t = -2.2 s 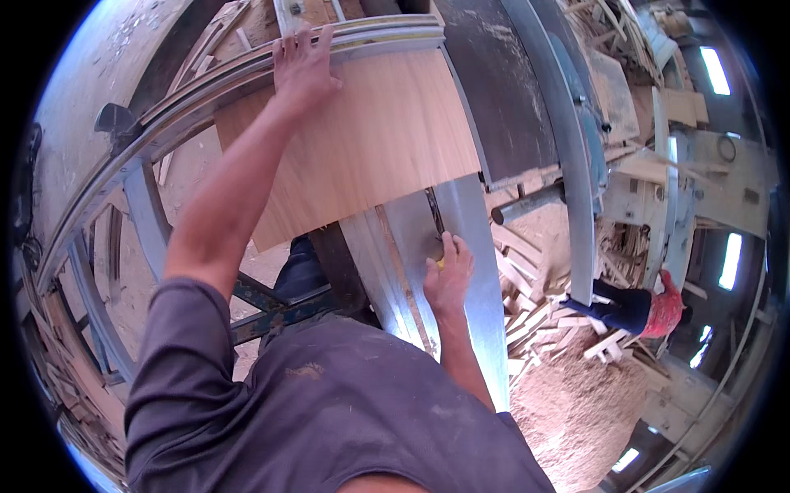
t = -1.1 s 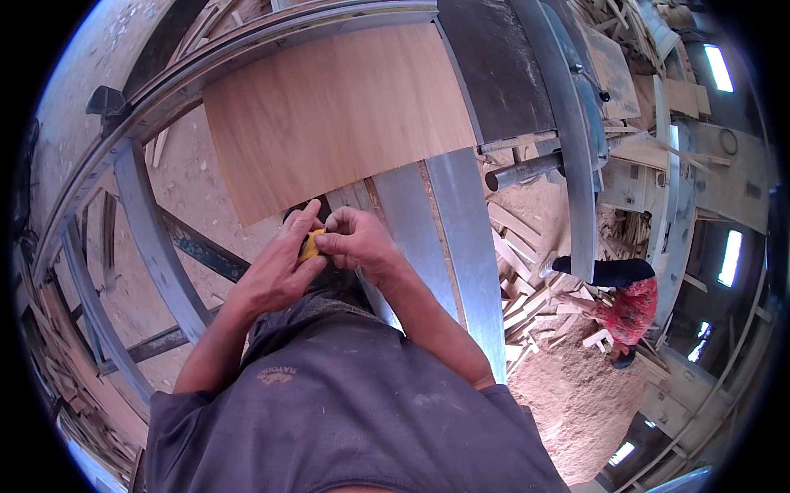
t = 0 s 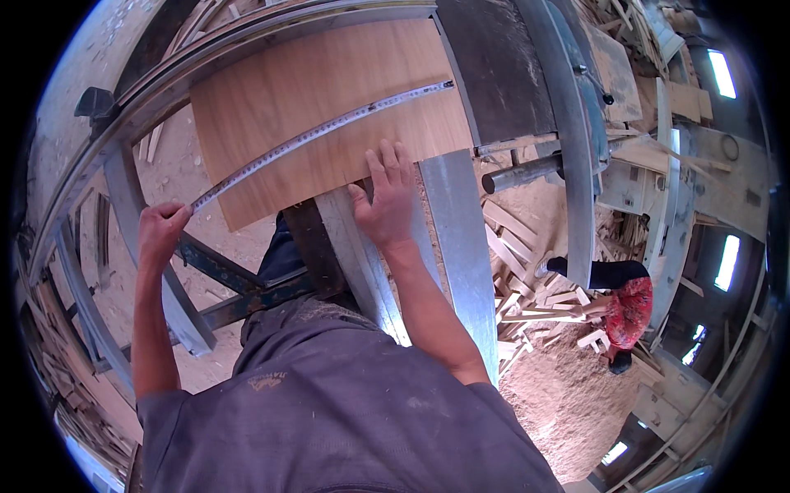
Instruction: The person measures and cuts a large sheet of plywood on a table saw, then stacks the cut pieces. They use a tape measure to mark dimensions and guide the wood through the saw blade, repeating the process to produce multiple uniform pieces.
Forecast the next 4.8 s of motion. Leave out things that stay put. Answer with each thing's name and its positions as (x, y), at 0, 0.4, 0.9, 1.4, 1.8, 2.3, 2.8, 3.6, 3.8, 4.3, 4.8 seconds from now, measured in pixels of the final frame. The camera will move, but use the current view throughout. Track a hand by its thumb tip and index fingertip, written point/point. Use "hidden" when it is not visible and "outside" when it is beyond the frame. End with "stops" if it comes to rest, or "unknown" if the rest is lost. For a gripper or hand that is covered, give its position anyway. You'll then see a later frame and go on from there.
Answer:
yellow tape measure: (180, 214) (180, 194) (189, 185) (189, 177) (191, 184) (355, 301) (429, 432) (449, 435) stops
large pale plywood panel: hidden hidden hidden hidden hidden (468, 458) (468, 458) (468, 458) (468, 458) (475, 455) (499, 411)
long wooden strip: hidden hidden hidden hidden hidden (433, 412) (433, 412) (440, 338) (444, 346) (463, 402) (467, 422)
left hand: (186, 208)/(185, 217) (190, 187)/(186, 193) (195, 178)/(192, 184) (195, 171)/(189, 178) (198, 176)/(198, 181) (376, 281)/(375, 256) (397, 399)/(420, 391) (400, 308)/(426, 297) (398, 324)/(422, 309) (421, 403)/(437, 389) (471, 417)/(471, 388)
right hand: (358, 186)/(373, 152) (356, 187)/(373, 147) (363, 185)/(379, 144) (364, 185)/(379, 143) (359, 186)/(375, 147) (369, 265)/(351, 249) (441, 431)/(444, 422) (434, 436)/(435, 425) (422, 443)/(422, 434) (445, 460)/(446, 455) (454, 432)/(461, 417)

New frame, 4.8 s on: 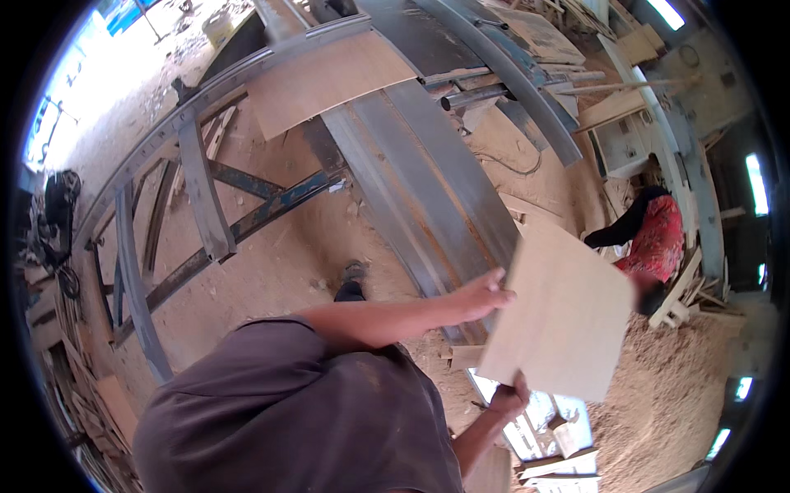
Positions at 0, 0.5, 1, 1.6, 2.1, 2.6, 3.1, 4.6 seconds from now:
narrow reddish plywood panel: (327, 76) (327, 76) (327, 76) (327, 76) (327, 76) (327, 76) (327, 76) (321, 55)
large pale plywood panel: (558, 311) (384, 173) (377, 167) (382, 165) (379, 160) (369, 164) (379, 159) (360, 125)
metal sliding saw table with crosscut fence: (413, 185) (413, 185) (413, 185) (413, 185) (413, 185) (413, 185) (413, 185) (449, 215)
left hand: (515, 299)/(508, 278) (312, 199)/(316, 188) (297, 197)/(300, 188) (294, 200)/(293, 194) (296, 196)/(299, 189) (300, 193)/(303, 187) (266, 201)/(257, 202) (267, 181)/(243, 170)
right hand: (518, 380)/(522, 365) (388, 262)/(387, 255) (477, 353)/(480, 337) (456, 252)/(460, 228) (423, 220)/(425, 187) (419, 194)/(423, 170) (416, 191)/(420, 164) (389, 161)/(395, 133)

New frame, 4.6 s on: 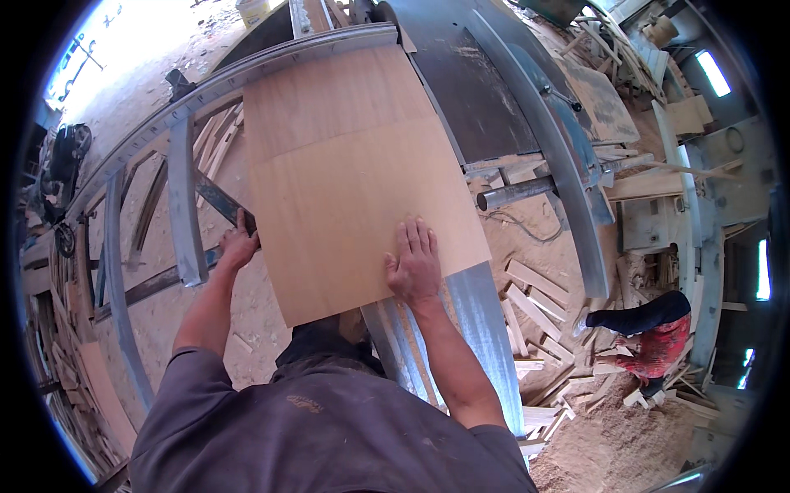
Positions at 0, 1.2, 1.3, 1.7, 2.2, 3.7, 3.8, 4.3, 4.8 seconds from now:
narrow reddish plywood panel: (336, 96) (313, 29) (313, 26) (309, 18) (290, 15) (312, 34) (315, 38) (320, 57) (322, 78)
large pale plywood panel: (364, 212) (325, 85) (325, 77) (323, 58) (316, 43) (325, 101) (325, 112) (339, 156) (325, 189)
metal sliding saw table with crosscut fence: (444, 320) (391, 169) (386, 160) (371, 127) (360, 103) (375, 182) (377, 198) (403, 263) (419, 315)
left hand: (261, 232)/(238, 211) (248, 122)/(235, 111) (248, 116)/(234, 106) (247, 95)/(235, 86) (245, 78)/(235, 71) (250, 123)/(236, 116) (251, 133)/(237, 125) (253, 200)/(263, 203) (238, 240)/(252, 249)
right hand: (392, 257)/(404, 226) (346, 108)/(360, 84) (343, 101)/(357, 77) (335, 78)/(351, 56) (328, 60)/(344, 40) (349, 123)/(364, 97) (352, 135)/(368, 107) (367, 189)/(382, 156) (398, 186)/(416, 147)

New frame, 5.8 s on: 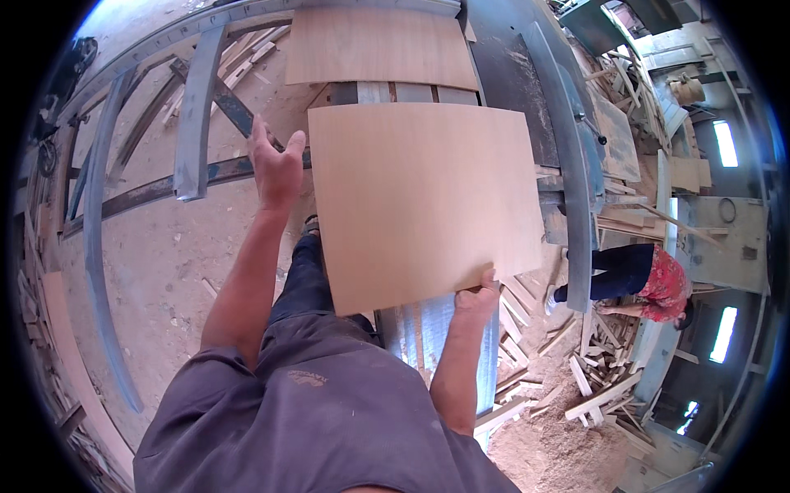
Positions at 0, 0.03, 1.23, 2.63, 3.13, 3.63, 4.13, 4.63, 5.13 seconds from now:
large pale plywood panel: (426, 200) (427, 197) (382, 163) (379, 161) (385, 163) (385, 161) (370, 157) (376, 154) (368, 154)
left hand: (298, 129)/(275, 113) (301, 131)/(280, 117) (295, 108)/(269, 92) (295, 107)/(261, 89) (289, 106)/(261, 89) (285, 112)/(259, 91) (293, 108)/(271, 89) (264, 124)/(257, 108) (295, 105)/(276, 88)
right hand: (493, 269)/(487, 259) (491, 267)/(484, 257) (457, 233)/(448, 252) (447, 245)/(441, 253) (439, 253)/(437, 254) (408, 210)/(423, 185) (407, 213)/(425, 189) (404, 205)/(425, 182) (413, 213)/(431, 191)

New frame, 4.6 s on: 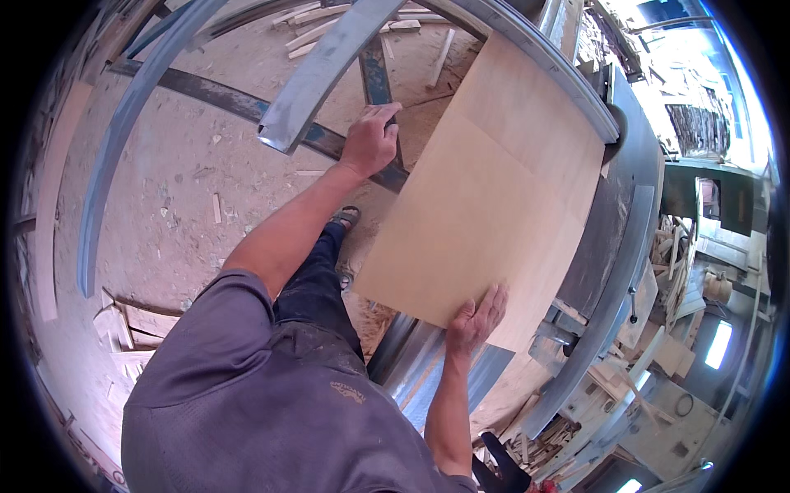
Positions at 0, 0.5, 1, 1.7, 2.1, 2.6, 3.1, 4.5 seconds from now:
narrow reddish plywood panel: (543, 121) (543, 121) (543, 121) (543, 121) (539, 127) (542, 121) (552, 114) (536, 98)
large pale plywood panel: (475, 234) (473, 237) (473, 233) (481, 236) (485, 246) (486, 244) (496, 239) (485, 233)
metal sliding saw table with crosscut fence: (432, 367) (432, 367) (432, 367) (432, 367) (439, 365) (445, 362) (455, 364) (464, 364)
left hand: (394, 127)/(398, 104) (437, 133)/(427, 98) (435, 133)/(425, 96) (434, 135)/(444, 112) (360, 129)/(348, 110) (364, 125)/(347, 116) (369, 127)/(357, 124) (365, 105)/(357, 87)
right hand: (471, 300)/(497, 287) (473, 310)/(496, 297) (473, 315)/(496, 302) (467, 299)/(497, 285) (467, 290)/(500, 277) (465, 283)/(500, 271) (467, 283)/(503, 271) (473, 269)/(511, 263)

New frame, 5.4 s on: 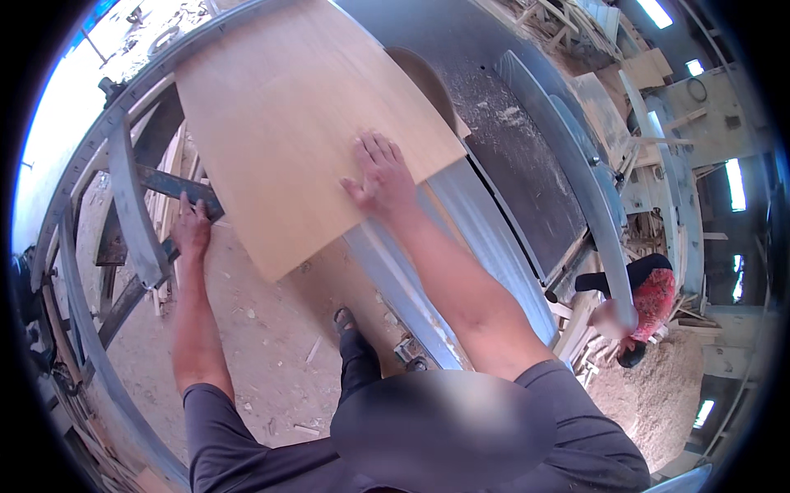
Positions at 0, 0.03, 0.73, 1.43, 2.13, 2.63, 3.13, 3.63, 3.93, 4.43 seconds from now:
yellow tape measure: hidden hidden (568, 468) (553, 422) (519, 336) (303, 282) (184, 314) (198, 202) (198, 190) (198, 187)
narrow reddish plywood panel: (259, 52) (252, 51) (289, 85) (292, 71) (303, 94) stops
large pale plywood panel: (323, 150) (321, 154) (336, 200) (341, 185) (359, 201) stops
metal sliding saw table with crosscut fence: (438, 234) (438, 238) (469, 312) (449, 302) (470, 301) stops
left hand: (195, 203)/(178, 195) (197, 204)/(179, 196) (236, 274)/(203, 249) (226, 255)/(208, 225) (366, 316)/(360, 283) (335, 307)/(314, 272) (193, 314)/(196, 321) (208, 200)/(203, 214) (211, 188)/(204, 198) (214, 185)/(208, 190)
right hand: (344, 181)/(356, 139) (347, 183)/(358, 142) (479, 336)/(492, 310) (525, 455)/(531, 448) (515, 345)/(517, 315) (330, 283)/(330, 282) (457, 159)/(449, 163) (395, 222)/(396, 187) (399, 223)/(399, 188) (402, 219)/(399, 186)

